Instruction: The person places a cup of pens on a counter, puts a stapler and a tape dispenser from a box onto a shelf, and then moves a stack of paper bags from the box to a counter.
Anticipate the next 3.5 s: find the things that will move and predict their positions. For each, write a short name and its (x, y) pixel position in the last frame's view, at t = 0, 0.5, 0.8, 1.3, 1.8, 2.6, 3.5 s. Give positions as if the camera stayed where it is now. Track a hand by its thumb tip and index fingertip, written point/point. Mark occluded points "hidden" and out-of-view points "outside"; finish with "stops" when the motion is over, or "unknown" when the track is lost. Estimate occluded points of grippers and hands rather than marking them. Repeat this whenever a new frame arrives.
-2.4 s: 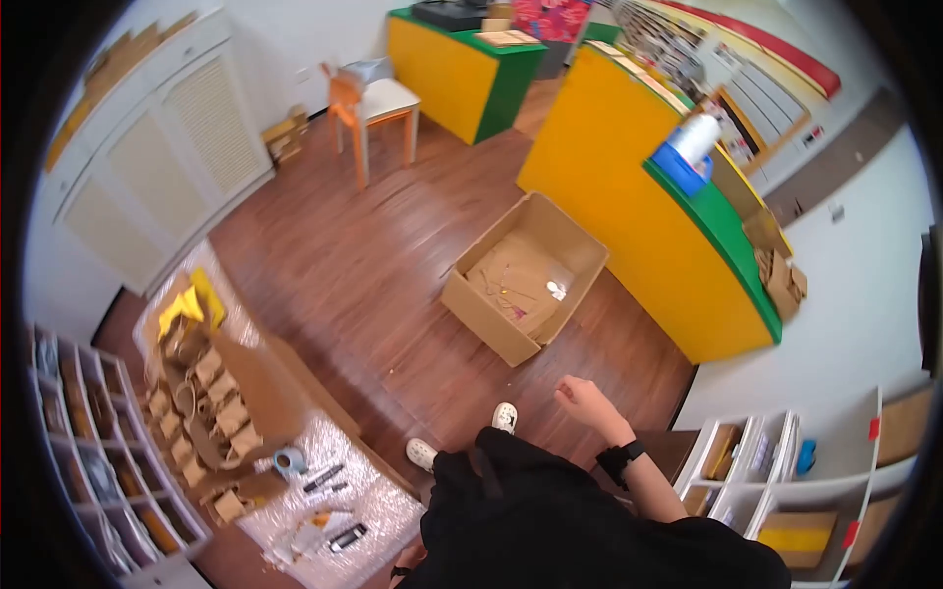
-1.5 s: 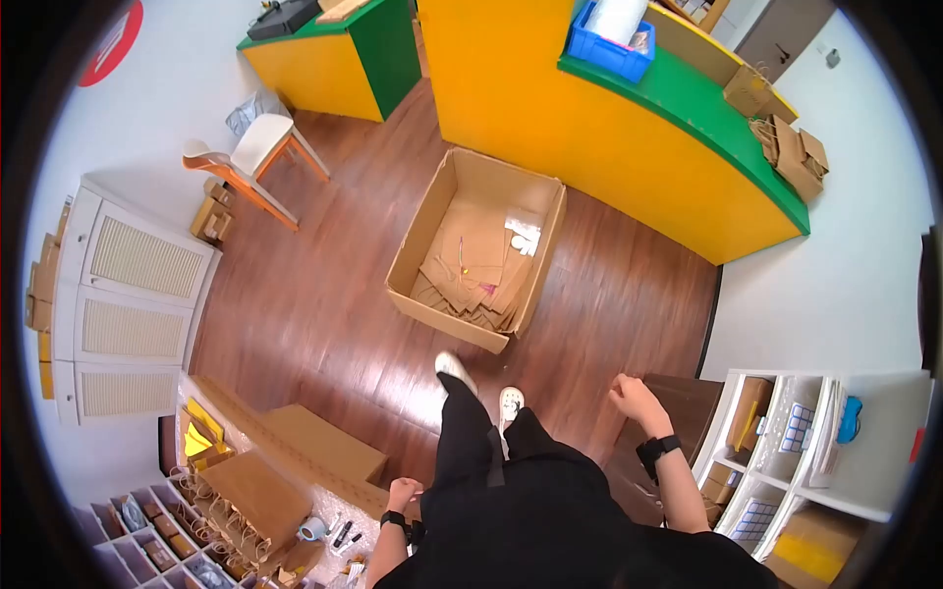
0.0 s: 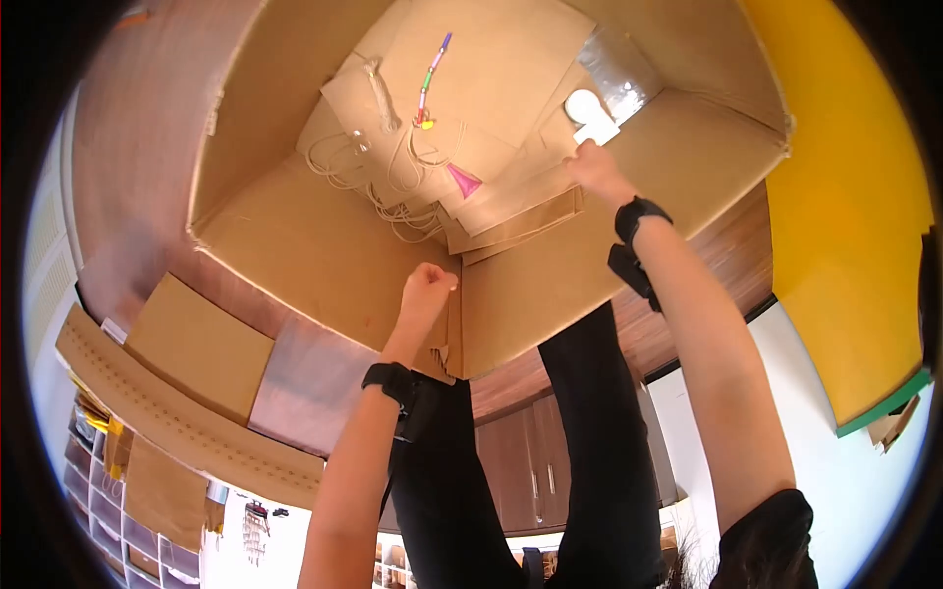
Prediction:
stack of brown paper bags: (494, 184) (494, 184) (475, 192) (439, 171) (411, 185) (476, 277) (474, 341)
stack of brown paper bags: (457, 88) (457, 88) (443, 120) (443, 105) (471, 87) (488, 185) (488, 179)
left hand: (452, 276)/(445, 282) (441, 234)/(449, 237) (443, 235)/(450, 240) (449, 232)/(458, 236) (420, 296)/(441, 307) (429, 286)/(419, 283) (409, 348)/(336, 328)
right hand: (568, 161)/(582, 154) (546, 157)/(565, 161) (532, 191)/(555, 178) (488, 141)/(495, 139) (554, 141)/(551, 139) (610, 189)/(599, 188) (606, 313)/(622, 250)

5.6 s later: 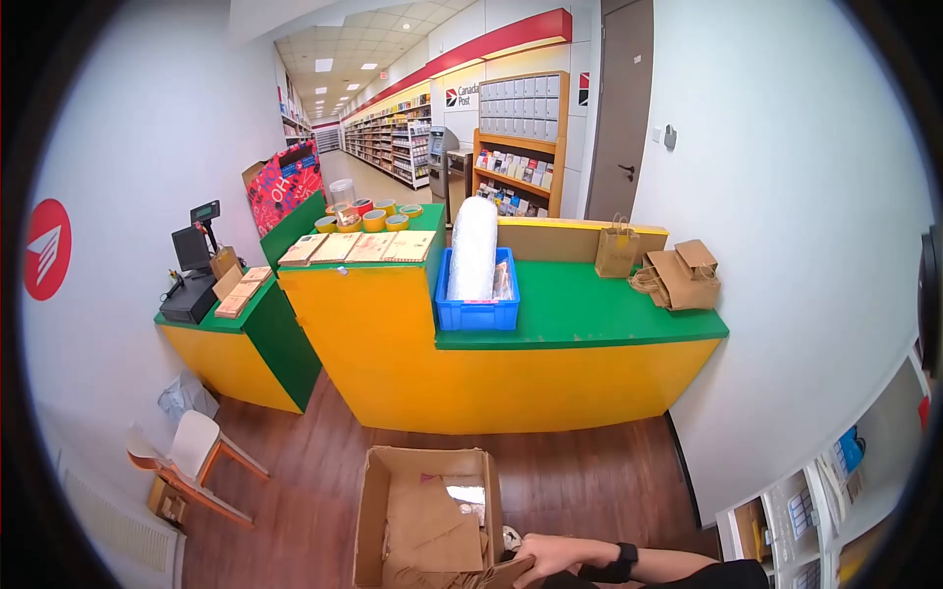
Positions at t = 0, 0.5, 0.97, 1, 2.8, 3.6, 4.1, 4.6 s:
stack of brown paper bags: hidden (504, 547) (657, 425) (660, 422) (552, 283) (564, 287) stops

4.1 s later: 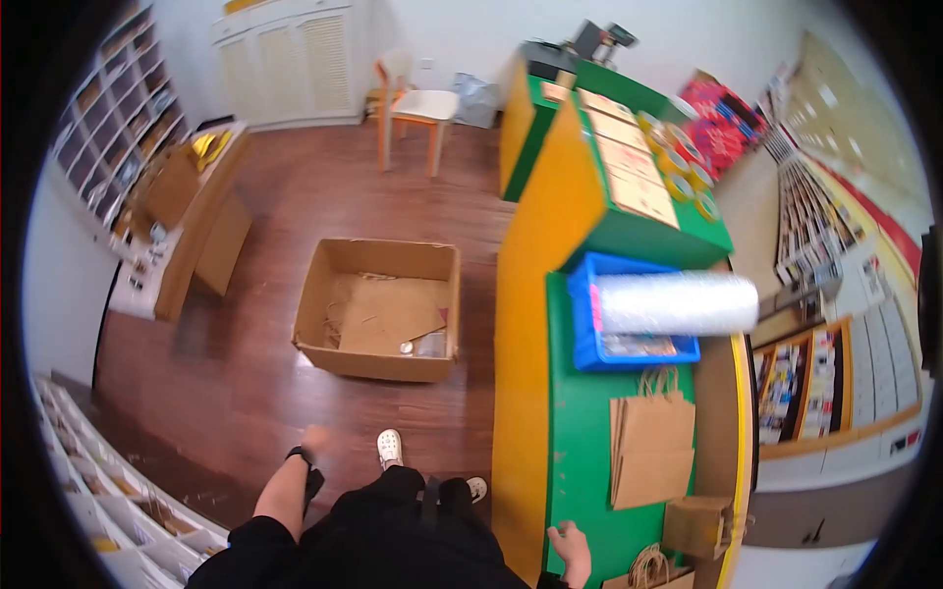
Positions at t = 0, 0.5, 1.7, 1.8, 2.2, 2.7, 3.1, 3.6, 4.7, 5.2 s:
stack of brown paper bags: (383, 317) (383, 317) (383, 317) (381, 336) (389, 340) (387, 336) (366, 333) (371, 331) (368, 345) (371, 334)
left hand: (325, 432)/(327, 436) (285, 475)/(292, 479) (338, 334)/(335, 341) (339, 335)/(336, 341) (345, 339)/(345, 341) (353, 332)/(351, 331) (339, 334)/(337, 332) (346, 329)/(350, 329) (345, 331)/(340, 344) (340, 303)/(342, 309)
right hand: (549, 528)/(561, 525) (450, 422)/(464, 414) (400, 334)/(401, 337) (401, 333)/(404, 336) (398, 332)/(399, 332) (378, 336)/(379, 337) (401, 290)/(402, 293) (362, 320)/(361, 324) (374, 325)/(377, 335) (367, 307)/(370, 314)

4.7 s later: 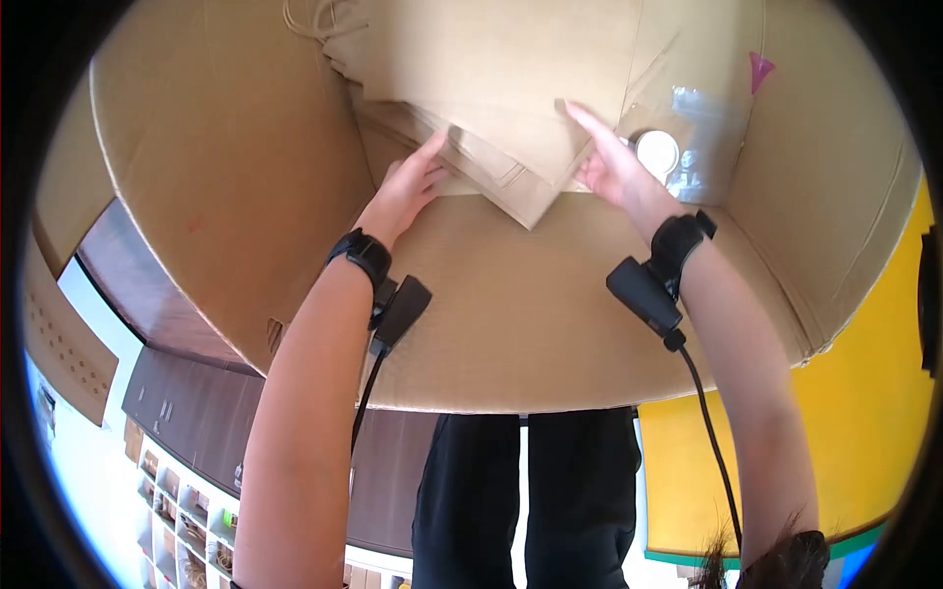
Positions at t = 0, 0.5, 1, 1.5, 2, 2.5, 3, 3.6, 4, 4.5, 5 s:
stack of brown paper bags: (494, 88) (527, 86) outside hidden hidden hidden outside outside outside (762, 583) outside
left hand: (438, 134)/(424, 153) (385, 87)/(402, 87) (327, 577)/(290, 509) outside unknown
right hand: (573, 109)/(565, 117) (619, 136)/(609, 137) (839, 437)/(800, 402) unknown

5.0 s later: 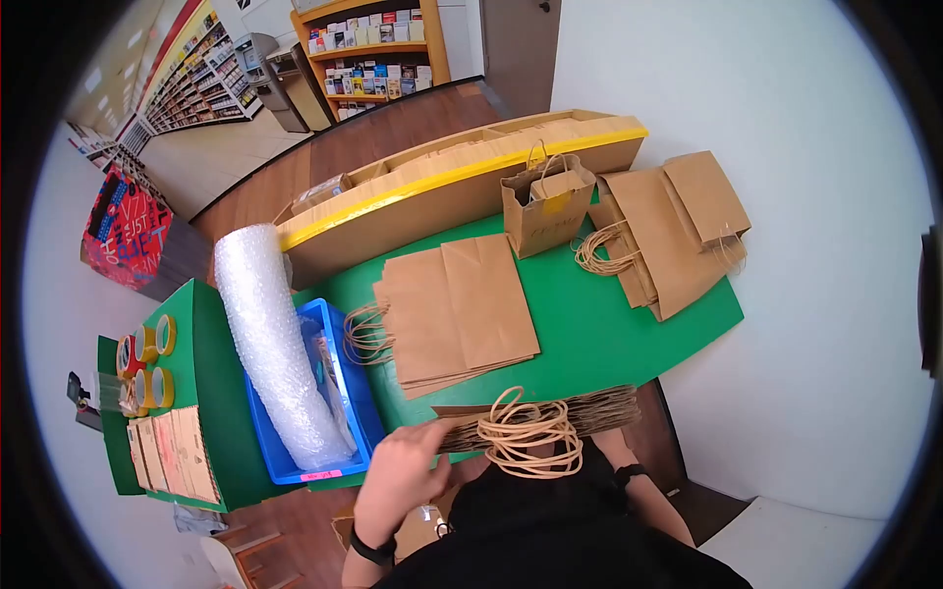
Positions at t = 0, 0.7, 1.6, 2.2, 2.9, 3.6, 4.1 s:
stack of brown paper bags: (533, 420) (436, 328) (463, 317) (458, 314) (464, 325) stops
left hand: (448, 454)/(450, 424) (373, 387)/(367, 378) (420, 371)/(395, 361) (412, 359)/(397, 345) (436, 409)/(402, 375) (428, 415)/(399, 388) (427, 409)/(395, 399)
right hand: (582, 416)/(587, 401) (633, 420)/(642, 402) (614, 433)/(625, 419) (606, 436)/(617, 420) (599, 448)/(607, 437) (605, 436)/(609, 430) (620, 418)/(620, 416)

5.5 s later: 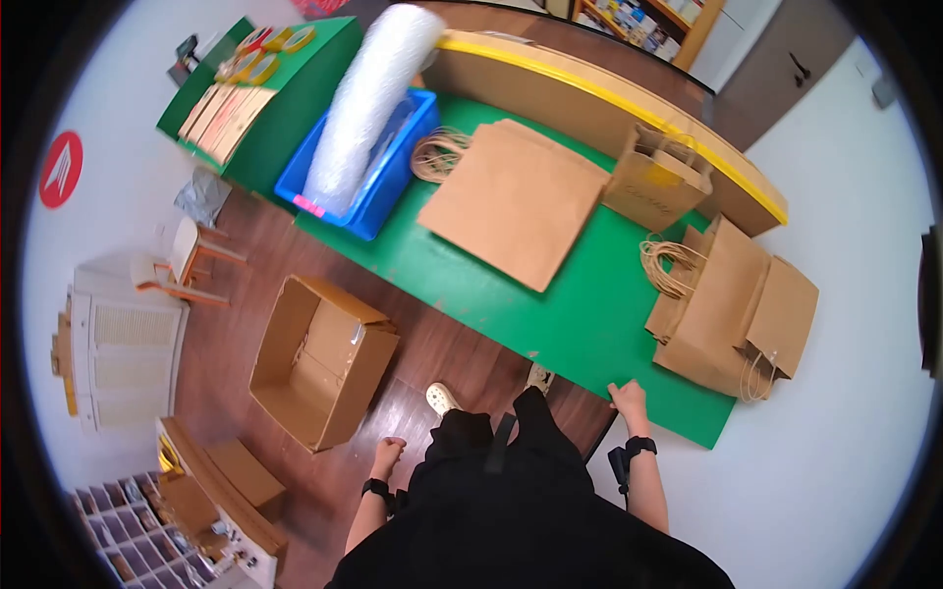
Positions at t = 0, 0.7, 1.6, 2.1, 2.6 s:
left hand: (403, 443)/(402, 443) (344, 507)/(347, 507) (311, 448)/(309, 452) (326, 411)/(327, 412) (324, 413)/(325, 413)
right hand: (610, 385)/(621, 394) (425, 389)/(440, 387) (303, 320)/(308, 312) (340, 350)/(345, 345) (353, 358)/(350, 349)

